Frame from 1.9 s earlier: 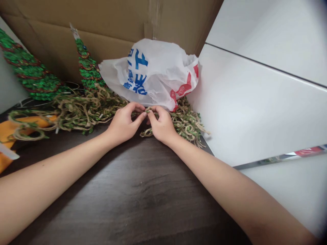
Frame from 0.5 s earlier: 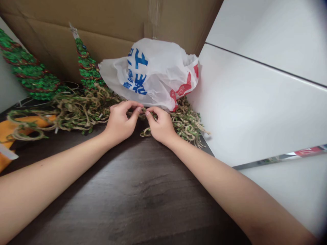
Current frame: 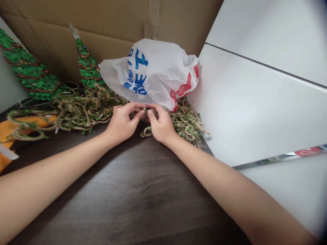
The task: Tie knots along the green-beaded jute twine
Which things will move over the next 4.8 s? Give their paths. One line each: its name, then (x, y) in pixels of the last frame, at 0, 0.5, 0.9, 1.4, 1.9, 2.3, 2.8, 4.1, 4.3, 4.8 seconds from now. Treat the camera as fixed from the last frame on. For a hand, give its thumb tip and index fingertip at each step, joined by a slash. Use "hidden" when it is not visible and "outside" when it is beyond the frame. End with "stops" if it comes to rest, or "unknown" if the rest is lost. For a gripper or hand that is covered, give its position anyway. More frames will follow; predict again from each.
left hand: (144, 112)/(147, 108) (144, 112)/(142, 109) (140, 110)/(143, 106) (143, 112)/(145, 115) (146, 114)/(148, 105) (147, 116)/(148, 106) (142, 116)/(141, 114) (146, 116)/(146, 111) stops
right hand: (147, 110)/(143, 110) (147, 110)/(144, 112) (152, 107)/(149, 111) (153, 106)/(150, 111) (146, 109)/(143, 114) (148, 113)/(145, 99) (141, 114)/(142, 116) (147, 111)/(146, 111) (145, 107)/(145, 112) (149, 111)/(146, 111)

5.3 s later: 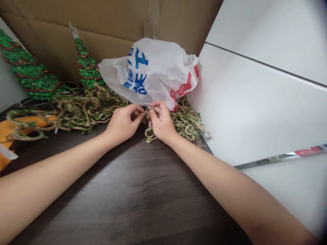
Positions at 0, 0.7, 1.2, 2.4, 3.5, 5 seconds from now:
left hand: (144, 114)/(144, 115) (143, 115)/(147, 106) (142, 114)/(145, 100) (148, 116)/(149, 109) (142, 114)/(144, 114) (139, 113)/(145, 113)
right hand: (148, 109)/(150, 108) (144, 113)/(145, 110) (145, 113)/(144, 112) (148, 113)/(145, 108) (150, 112)/(148, 107) (153, 110)/(149, 110)

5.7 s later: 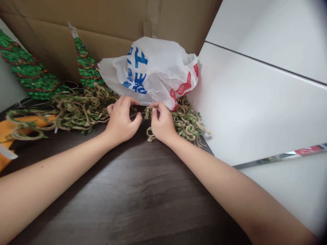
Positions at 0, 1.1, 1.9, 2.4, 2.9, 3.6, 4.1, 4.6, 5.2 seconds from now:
green-beaded jute twine: (147, 111) (144, 113) (146, 113) (143, 110) (142, 108) (140, 106) (142, 109) stops
left hand: (140, 113)/(139, 109) (140, 112)/(143, 111) (139, 111)/(143, 109) (137, 108)/(136, 111) (132, 103)/(131, 107) (131, 104)/(135, 106) (139, 109)/(142, 112) (142, 112)/(146, 103) (144, 113)/(142, 109)
right hand: (153, 108)/(150, 107) (141, 116)/(145, 118) (144, 115)/(147, 112) (147, 110)/(143, 105) (151, 108)/(148, 104) (145, 112)/(142, 110) (146, 110)/(143, 113) (147, 109)/(146, 114) (146, 111)/(142, 116)

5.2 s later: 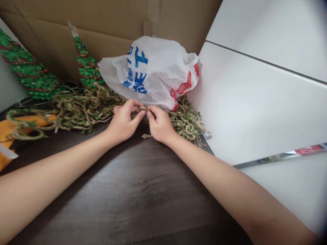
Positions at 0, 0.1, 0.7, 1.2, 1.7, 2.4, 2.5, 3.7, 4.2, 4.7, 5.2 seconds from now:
left hand: (144, 112)/(142, 109) (145, 112)/(142, 110) (145, 113)/(146, 110) (144, 111)/(141, 111) (143, 113)/(146, 109) (141, 111)/(146, 106) (141, 111)/(146, 103) (148, 114)/(146, 109) (142, 115)/(144, 115) stops
right hand: (146, 111)/(142, 115) (146, 111)/(142, 116) (148, 108)/(149, 115) (149, 108)/(151, 116) (144, 112)/(145, 119) (146, 112)/(143, 118) (146, 112)/(143, 118) (147, 110)/(142, 116) (144, 114)/(139, 118) (147, 112)/(148, 119) (146, 112)/(144, 119)

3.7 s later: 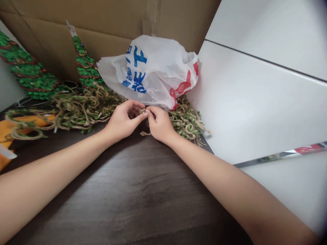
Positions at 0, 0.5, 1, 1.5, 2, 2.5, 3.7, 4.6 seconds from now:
left hand: (148, 114)/(145, 108) (141, 115)/(143, 115) (142, 115)/(144, 114) (142, 114)/(143, 115) (142, 112)/(138, 114) (142, 116)/(136, 121) (141, 110)/(142, 107) (139, 112)/(140, 113)
right hand: (146, 110)/(142, 116) (143, 113)/(139, 118) (147, 111)/(147, 119) (145, 112)/(144, 118) (145, 112)/(143, 119) (146, 112)/(145, 119) (147, 112)/(148, 118) (147, 110)/(146, 113)

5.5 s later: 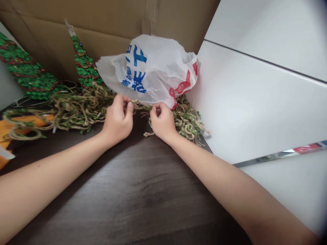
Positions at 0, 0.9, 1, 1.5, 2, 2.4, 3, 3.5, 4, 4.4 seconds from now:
left hand: (132, 105)/(132, 105) (140, 108)/(140, 113) (139, 108)/(141, 113) (138, 109)/(140, 113) (133, 107)/(136, 112) (130, 104)/(133, 107) (133, 105)/(137, 104) (129, 106)/(134, 106) (139, 108)/(139, 116) (139, 107)/(141, 114)
right hand: (152, 108)/(152, 111) (146, 111)/(143, 107) (145, 115)/(139, 106) (144, 116)/(139, 110) (145, 115)/(141, 111) (148, 111)/(143, 112) (148, 111)/(143, 111) (145, 109)/(144, 111) (144, 108)/(143, 111) (149, 105)/(146, 111)

